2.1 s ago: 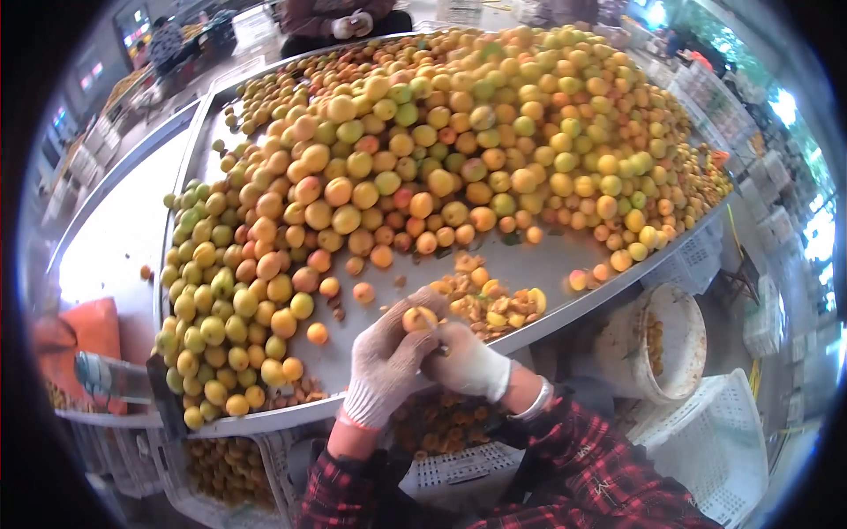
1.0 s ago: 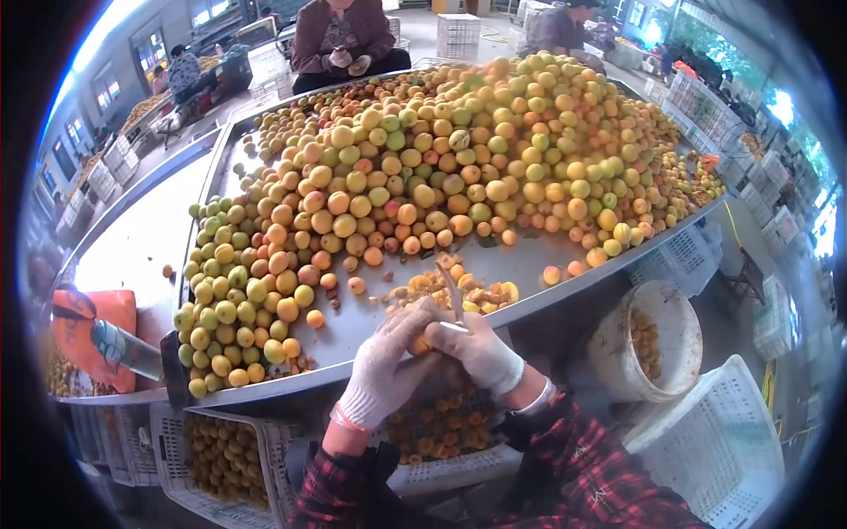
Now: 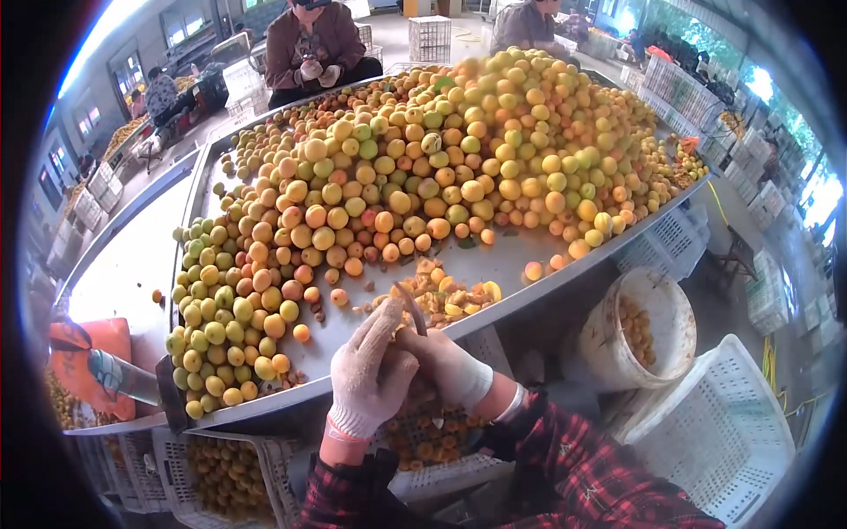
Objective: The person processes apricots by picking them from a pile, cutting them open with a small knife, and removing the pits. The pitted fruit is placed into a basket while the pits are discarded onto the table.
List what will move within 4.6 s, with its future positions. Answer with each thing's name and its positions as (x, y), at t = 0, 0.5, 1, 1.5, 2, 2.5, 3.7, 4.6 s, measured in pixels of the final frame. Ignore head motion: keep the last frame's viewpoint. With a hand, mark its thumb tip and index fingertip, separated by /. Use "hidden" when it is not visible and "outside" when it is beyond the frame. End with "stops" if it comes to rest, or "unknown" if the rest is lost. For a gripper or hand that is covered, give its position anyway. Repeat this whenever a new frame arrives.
curved knife with red handle: (418, 323) (417, 322) (409, 325) (423, 338) (409, 351) (411, 342) (447, 312) (421, 334)
small orange-red apricot: hidden hidden hidden (371, 326) (386, 331) (395, 332) (396, 333) hidden
left hand: (406, 357)/(394, 309) (399, 351)/(390, 312) (381, 341)/(377, 310) (377, 339)/(366, 303) (387, 342)/(382, 314) (397, 343)/(390, 309) (392, 341)/(393, 306) (373, 333)/(356, 291)
right hand: (399, 323)/(386, 357) (399, 317)/(386, 354) (388, 331)/(373, 337) (396, 355)/(398, 358) (385, 365)/(384, 353) (390, 360)/(377, 339) (411, 329)/(405, 338) (393, 345)/(394, 343)

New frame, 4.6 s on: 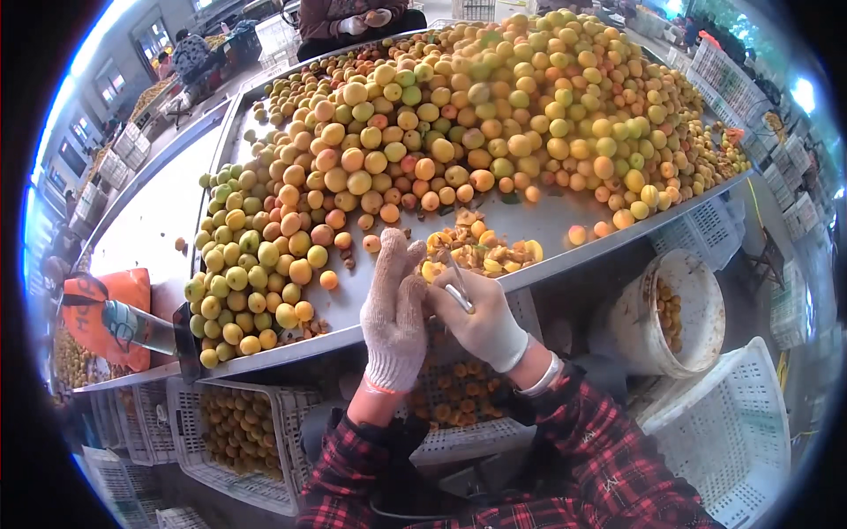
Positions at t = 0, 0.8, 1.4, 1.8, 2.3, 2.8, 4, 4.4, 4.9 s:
curved knife with red handle: (459, 287) (449, 310) (476, 290) (462, 286) (466, 287) (485, 274) (460, 309) (509, 250) (530, 237)
small orange-red apricot: hidden (426, 298) (426, 307) (428, 292) (439, 291) (436, 306) (447, 319) hidden hidden
left hand: (409, 282)/(394, 236) (405, 274)/(414, 247) (402, 266)/(422, 249) (406, 273)/(413, 249) (424, 286)/(424, 257) (420, 296)/(427, 266) (439, 322)/(443, 285) (447, 330)/(453, 308) (434, 349)/(431, 324)
right hand: (428, 296)/(430, 295) (425, 310)/(431, 309) (433, 302)/(427, 304) (429, 301)/(424, 294) (432, 307)/(424, 289) (453, 293)/(434, 288) (463, 324)/(448, 307) (495, 274)/(494, 261) (508, 256)/(504, 249)

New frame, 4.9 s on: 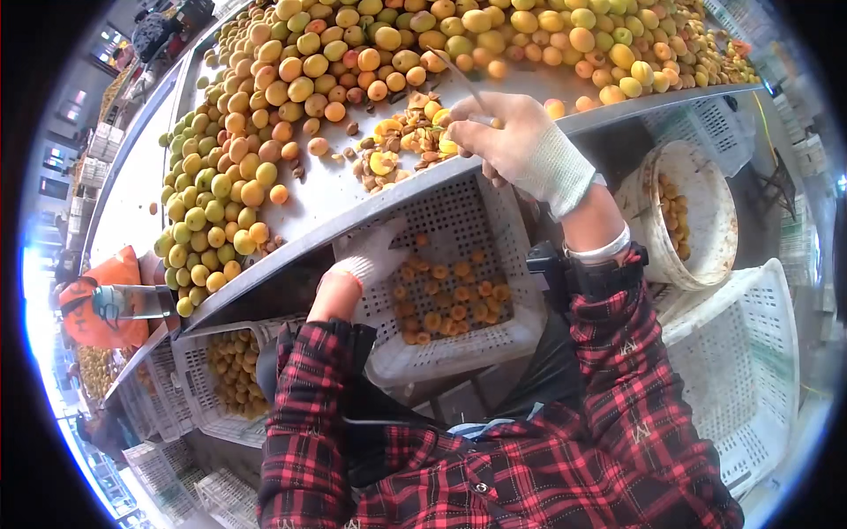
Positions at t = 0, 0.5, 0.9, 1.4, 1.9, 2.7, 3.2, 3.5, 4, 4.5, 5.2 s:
curved knife with red handle: (482, 106) (457, 113) (487, 109) (531, 90) (404, 164) (121, 256) (132, 230) (137, 216) (139, 208) (152, 194) (159, 183)
white basket of pitted apricots: (445, 282) (443, 282) (431, 283) (421, 292) stops
heap of apricot pits and scraps: (404, 143) (404, 143) (404, 143) (404, 143) (404, 143) (404, 143) (408, 123) (469, 112) (456, 140) (470, 139) (481, 137)
left hand: (405, 253)/(402, 227) (368, 224)/(358, 212) (347, 239)/(343, 243) (431, 274)/(437, 255) (425, 239)/(427, 213) (149, 251)/(159, 229) (161, 227)/(173, 209) (170, 212)/(182, 197) (173, 208)/(186, 192) (189, 197)/(200, 183) (196, 190)/(209, 174)
right hand: (454, 130)/(453, 124) (438, 133)/(444, 129) (472, 118)/(464, 100) (501, 79)/(494, 71) (361, 181)/(348, 167) (314, 175)/(321, 168) (444, 168)/(450, 160) (364, 149)/(370, 130) (443, 119)/(444, 110) (465, 103)/(476, 91) (518, 130)/(525, 132)

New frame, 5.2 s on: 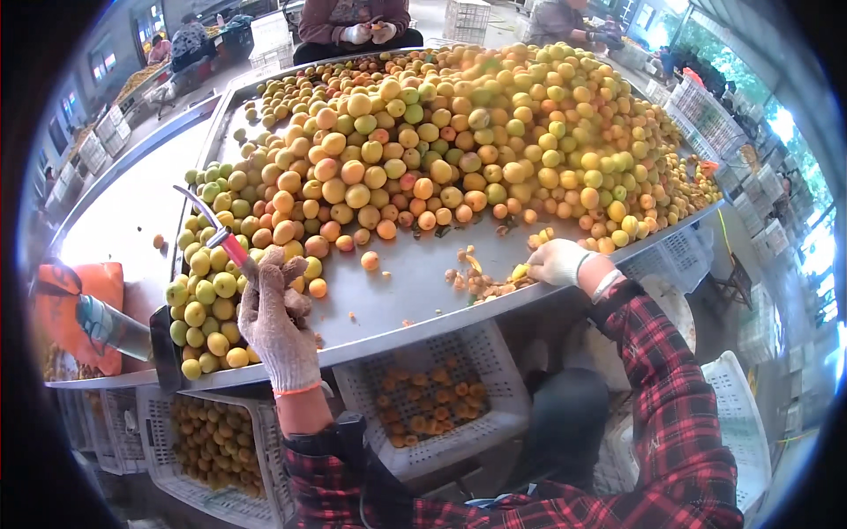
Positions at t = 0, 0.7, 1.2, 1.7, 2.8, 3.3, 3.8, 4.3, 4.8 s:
curved knife with red handle: (220, 237) (231, 232) (231, 234) (230, 234) (215, 240) (237, 220) (227, 214) (217, 217) (207, 219)
heap of apricot pits and scraps: (503, 275) (497, 278) (534, 267) (572, 249) (490, 232) stops
bunch of whole apricots: hidden hidden hidden (391, 180) (391, 180) (391, 180) (366, 179) (348, 248) (326, 253)
left hand: (266, 265)/(276, 252) (276, 262)/(287, 249) (277, 264)/(286, 251) (272, 263)/(283, 252) (255, 254)/(270, 242) (275, 237)/(286, 228) (260, 236)/(268, 224) (248, 236)/(261, 226) (241, 235)/(253, 225)
right hand: (532, 272)/(535, 272) (497, 263)/(496, 260) (462, 263)/(461, 254) (500, 291)/(498, 285) (483, 191)/(485, 184) (383, 155)/(388, 142) (335, 138)/(347, 133) (327, 231)/(328, 205) (382, 117)/(392, 109)

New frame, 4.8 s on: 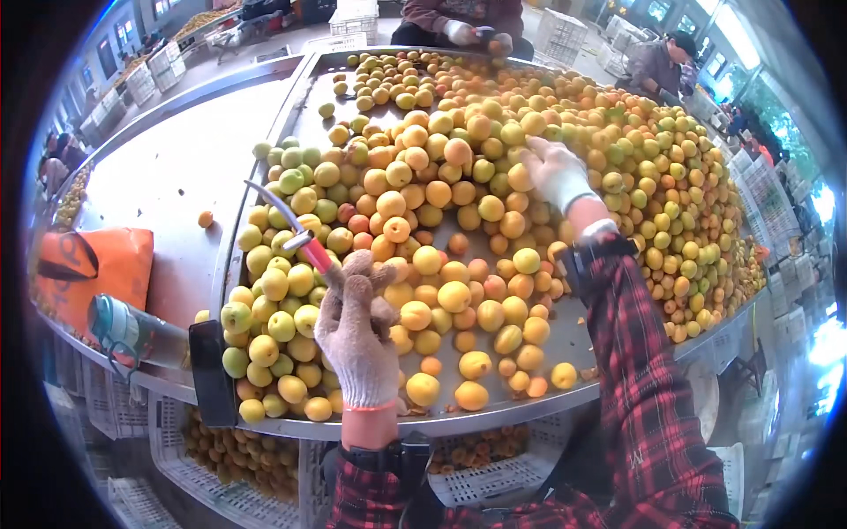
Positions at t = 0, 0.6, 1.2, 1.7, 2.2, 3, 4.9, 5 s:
curved knife with red handle: (300, 239) (310, 236) (316, 236) (332, 234) (383, 241) (650, 349) (714, 334) (715, 333)
bunch of whole apricots: (470, 324) (470, 300) (504, 309) (504, 309) (498, 306) (468, 263) stops
left hand: (354, 276)/(366, 259) (361, 274)/(374, 256) (363, 276)/(379, 260) (378, 276)/(389, 258) (427, 289)/(435, 271) (580, 412)/(579, 390) (564, 304)/(569, 286) (561, 308)/(567, 290)
right hand: (524, 150)/(530, 140) (462, 258)/(474, 225) (624, 218)/(629, 217) (595, 223)/(600, 210) (531, 243)/(540, 212) (646, 357)/(618, 365) (713, 332)/(699, 326) (712, 332)/(699, 326)

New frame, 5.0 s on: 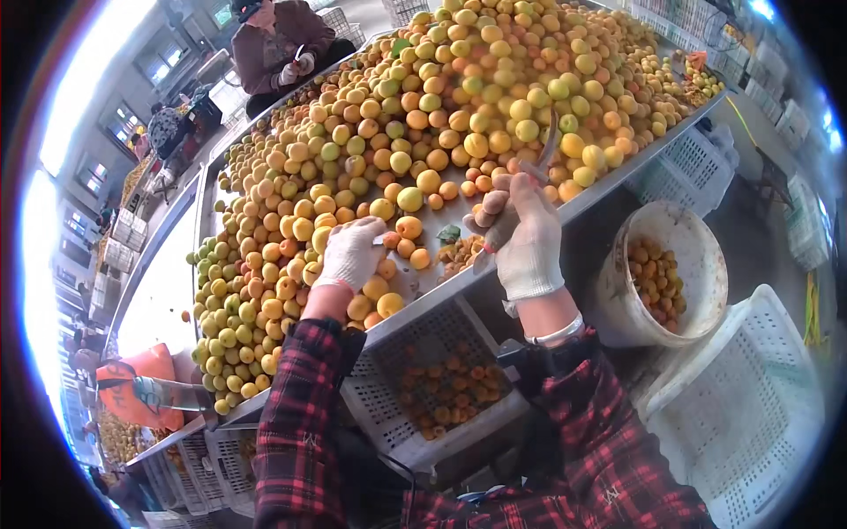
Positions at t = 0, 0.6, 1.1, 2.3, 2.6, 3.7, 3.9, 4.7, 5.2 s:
curved knife with red handle: (536, 169) (530, 166) (432, 217) (358, 309) (361, 316) (362, 321) (362, 330) (360, 292) (368, 279)
yellow apricot: hidden hidden (379, 268) (335, 303) (328, 309) (327, 312) (325, 317) (341, 312) (352, 309)
left hand: (381, 247)/(382, 229) (421, 256)/(413, 248) (377, 271)/(376, 243) (319, 306)/(342, 284) (335, 308)/(335, 283) (335, 315)/(335, 285) (336, 316)/(330, 287) (373, 329)/(338, 281) (361, 326)/(347, 288)
right hand: (525, 171)/(500, 177) (516, 172)/(492, 180) (430, 227)/(417, 236) (355, 331)/(358, 328) (358, 336)/(365, 327) (361, 338)/(368, 327) (361, 342)/(365, 331) (346, 313)/(347, 311) (356, 305)/(360, 305)

